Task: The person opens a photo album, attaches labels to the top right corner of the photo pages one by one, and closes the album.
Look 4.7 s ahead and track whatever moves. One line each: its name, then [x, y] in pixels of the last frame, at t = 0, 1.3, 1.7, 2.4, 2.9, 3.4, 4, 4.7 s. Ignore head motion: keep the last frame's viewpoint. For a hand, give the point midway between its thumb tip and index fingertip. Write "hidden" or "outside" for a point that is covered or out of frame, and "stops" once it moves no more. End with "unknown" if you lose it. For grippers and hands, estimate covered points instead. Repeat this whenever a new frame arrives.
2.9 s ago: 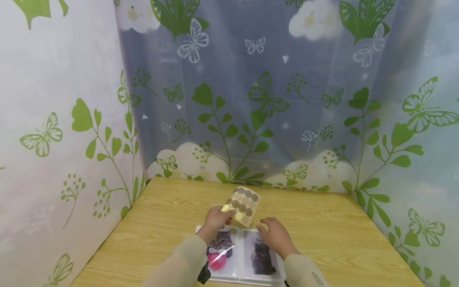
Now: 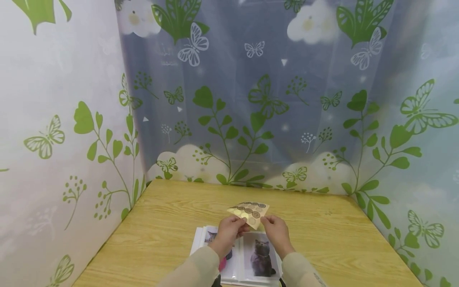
sheet of round stickers: [249, 214] [237, 200] [234, 201] [235, 202] [238, 205] [233, 212] [217, 212] [217, 212]
round tan sticker: hidden hidden hidden hidden [256, 224] [263, 221] [268, 225] [272, 228]
left hand: [246, 217] [247, 216] [248, 217] [248, 217] [246, 216] [233, 212] [236, 218] [248, 248]
right hand: [261, 214] [248, 217] [248, 218] [252, 218] [256, 216] [264, 217] [271, 221] [274, 222]

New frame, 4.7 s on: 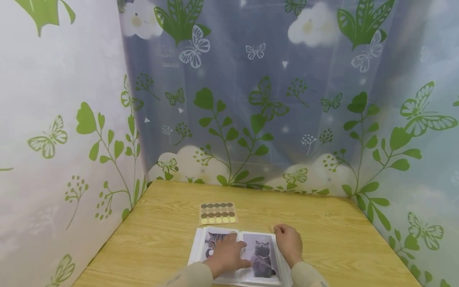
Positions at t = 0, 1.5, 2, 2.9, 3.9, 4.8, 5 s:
round tan sticker: [273, 229] [269, 239] [268, 239] hidden hidden hidden hidden
right hand: [274, 223] [265, 233] [264, 238] [258, 239] stops

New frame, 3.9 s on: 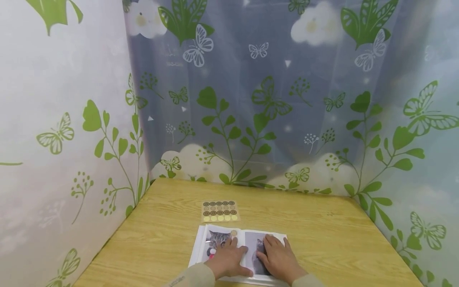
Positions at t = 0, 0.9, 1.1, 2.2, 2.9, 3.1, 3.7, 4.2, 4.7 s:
right hand: [259, 240] [262, 239] [260, 238] [262, 240] [265, 240] [265, 238] [262, 238] [267, 242] [275, 241]

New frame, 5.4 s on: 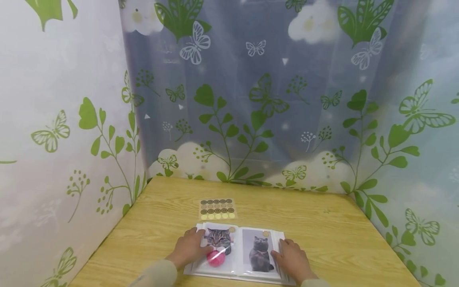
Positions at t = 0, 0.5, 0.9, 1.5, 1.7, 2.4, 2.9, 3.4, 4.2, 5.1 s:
left hand: [210, 234] [203, 234] [203, 232] [201, 229] [201, 231] [198, 232] [197, 228] [195, 230] [200, 219] [234, 211]
right hand: [275, 240] [276, 241] [274, 242] [269, 240] [267, 243] [267, 245] [267, 245] [267, 245] [264, 244] [264, 242]

